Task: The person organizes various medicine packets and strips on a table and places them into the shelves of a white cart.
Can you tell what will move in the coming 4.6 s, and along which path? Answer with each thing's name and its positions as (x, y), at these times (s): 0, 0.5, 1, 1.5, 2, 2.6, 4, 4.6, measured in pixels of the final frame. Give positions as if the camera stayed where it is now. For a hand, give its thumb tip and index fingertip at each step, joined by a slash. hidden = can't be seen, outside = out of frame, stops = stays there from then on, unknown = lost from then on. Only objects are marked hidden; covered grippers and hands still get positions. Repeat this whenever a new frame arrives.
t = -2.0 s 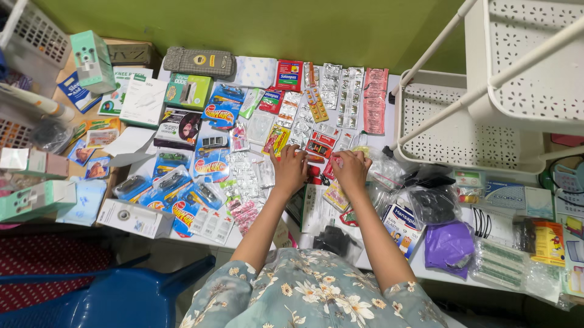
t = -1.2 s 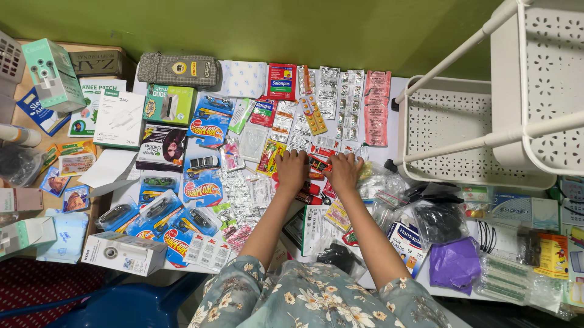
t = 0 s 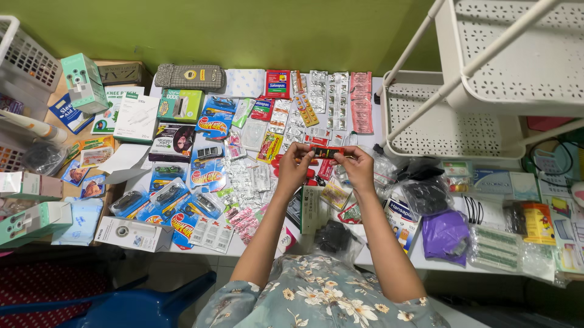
red and black sauce sachet: (326, 152) (345, 171) (371, 185) (422, 178) (503, 135) (532, 74) (486, 102) (482, 104)
left hand: (313, 153)/(310, 150) (329, 177)/(330, 171) (352, 198)/(351, 194) (403, 193)/(399, 190) (489, 153)/(481, 147) (512, 102)/(518, 91) (476, 101)/(481, 95) (472, 104)/(479, 96)
right hand: (337, 156)/(339, 151) (361, 166)/(363, 158) (381, 191)/(379, 188) (433, 182)/(431, 182) (525, 139)/(520, 134) (559, 74)/(557, 71) (499, 97)/(491, 95) (491, 98)/(479, 94)

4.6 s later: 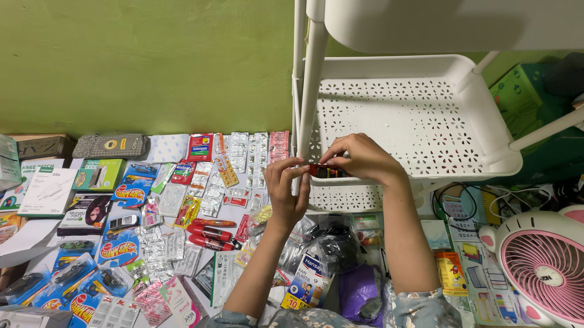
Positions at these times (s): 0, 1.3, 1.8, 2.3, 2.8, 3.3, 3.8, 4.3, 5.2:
left hand: (305, 174)/(305, 169) (272, 221)/(271, 210) (219, 236)/(221, 227) (197, 236)/(198, 230) (204, 224)/(207, 219) (217, 207)/(217, 205) (227, 202)/(221, 204) (222, 203)/(220, 206) (212, 210)/(214, 209)
right hand: (330, 166)/(323, 161) (297, 217)/(296, 215) (260, 234)/(262, 232) (243, 239)/(244, 235) (237, 228)/(238, 223) (238, 219)/(239, 209) (242, 216)/(244, 203) (241, 218)/(242, 208) (239, 210)/(247, 201)

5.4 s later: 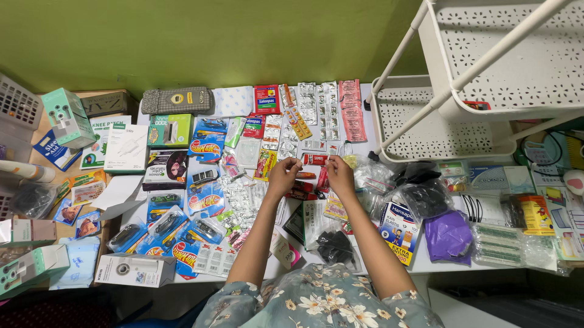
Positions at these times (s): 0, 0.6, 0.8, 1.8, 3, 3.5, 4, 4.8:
red and white sambal sachet: (315, 159) (322, 171) (325, 176) (388, 179) (560, 88) (482, 82) (471, 92) (480, 97)
left hand: (299, 165)/(299, 165) (303, 177)/(304, 177) (306, 179)/(307, 180) (367, 188)/(363, 185) (503, 120)/(511, 110) (482, 110)/(478, 99) (477, 115)/(467, 106) (476, 114)/(466, 108)
right hand: (326, 162)/(330, 158) (339, 169)/(337, 170) (343, 174)/(342, 177) (406, 174)/(398, 172) (557, 94)/(552, 88) (494, 84)/(488, 79) (482, 88)/(471, 83) (488, 111)/(475, 87)

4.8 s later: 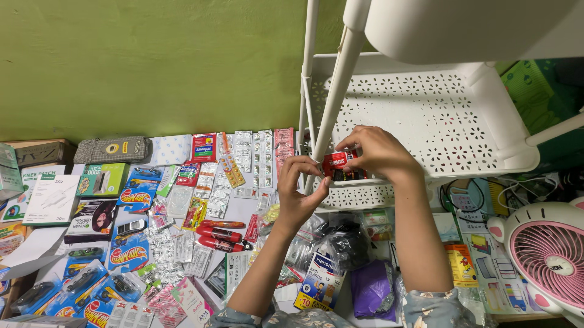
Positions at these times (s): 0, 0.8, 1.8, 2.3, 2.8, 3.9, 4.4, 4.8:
left hand: (328, 180)/(316, 175) (329, 181)/(318, 177) (295, 235)/(293, 220) (226, 249)/(224, 236) (207, 247)/(206, 236) (242, 211)/(243, 197) (243, 210)/(242, 193) (242, 217)/(241, 204)
right hand: (348, 173)/(339, 150) (355, 162)/(352, 151) (312, 219)/(314, 205) (258, 241)/(260, 228) (246, 239)/(248, 229) (253, 208)/(251, 193) (254, 207)/(250, 194) (255, 206)/(252, 202)

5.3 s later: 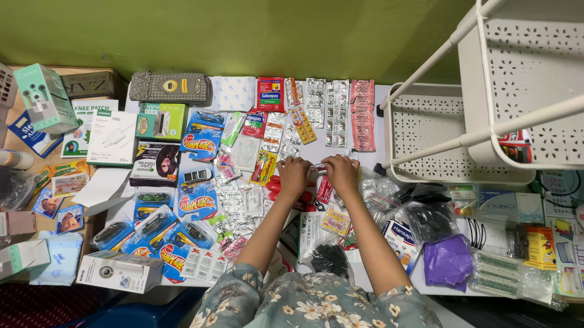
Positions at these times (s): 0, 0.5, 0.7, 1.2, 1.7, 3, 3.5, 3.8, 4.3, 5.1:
silvery white sauce sachet: (318, 167) (325, 166) (331, 164) (367, 183) (435, 195) (523, 110) (495, 118) (491, 116) (505, 113) (505, 113)
left hand: (312, 169)/(309, 168) (314, 175)/(313, 172) (320, 176)/(318, 171) (353, 199)/(351, 188) (414, 217)/(413, 208) (535, 166)/(533, 136) (526, 165)/(514, 129) (522, 163)/(510, 129) (529, 165)/(516, 126) (426, 189)/(420, 170)
right hand: (325, 164)/(324, 162) (329, 166)/(335, 156) (331, 173)/(332, 168) (364, 193)/(366, 190) (435, 208)/(438, 204) (549, 107)/(540, 106) (515, 111)/(505, 110) (512, 113)/(505, 104) (552, 109)/(548, 100) (497, 206)/(495, 198)

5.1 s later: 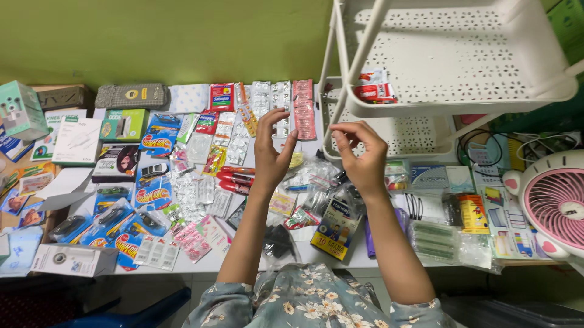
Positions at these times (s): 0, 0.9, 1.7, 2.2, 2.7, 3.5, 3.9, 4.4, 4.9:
small red ketchup sachet: (271, 173) (271, 173) (271, 173) (267, 167) (266, 159) (256, 165) (260, 173) (301, 189) (370, 208)
left hand: (296, 132)/(286, 115) (260, 164)/(261, 158) (268, 179)/(261, 168) (268, 179)/(262, 173) (260, 165)/(261, 164) (251, 169)/(253, 171) (254, 177)/(258, 179) (294, 193)/(296, 194) (363, 213)/(361, 213)
right hand: (336, 132)/(334, 127) (272, 168)/(272, 162) (275, 181)/(279, 175) (271, 178)/(274, 174) (276, 167)/(277, 165) (265, 171)/(267, 168) (268, 180)/(269, 178) (307, 194)/(308, 192) (372, 212)/(372, 210)

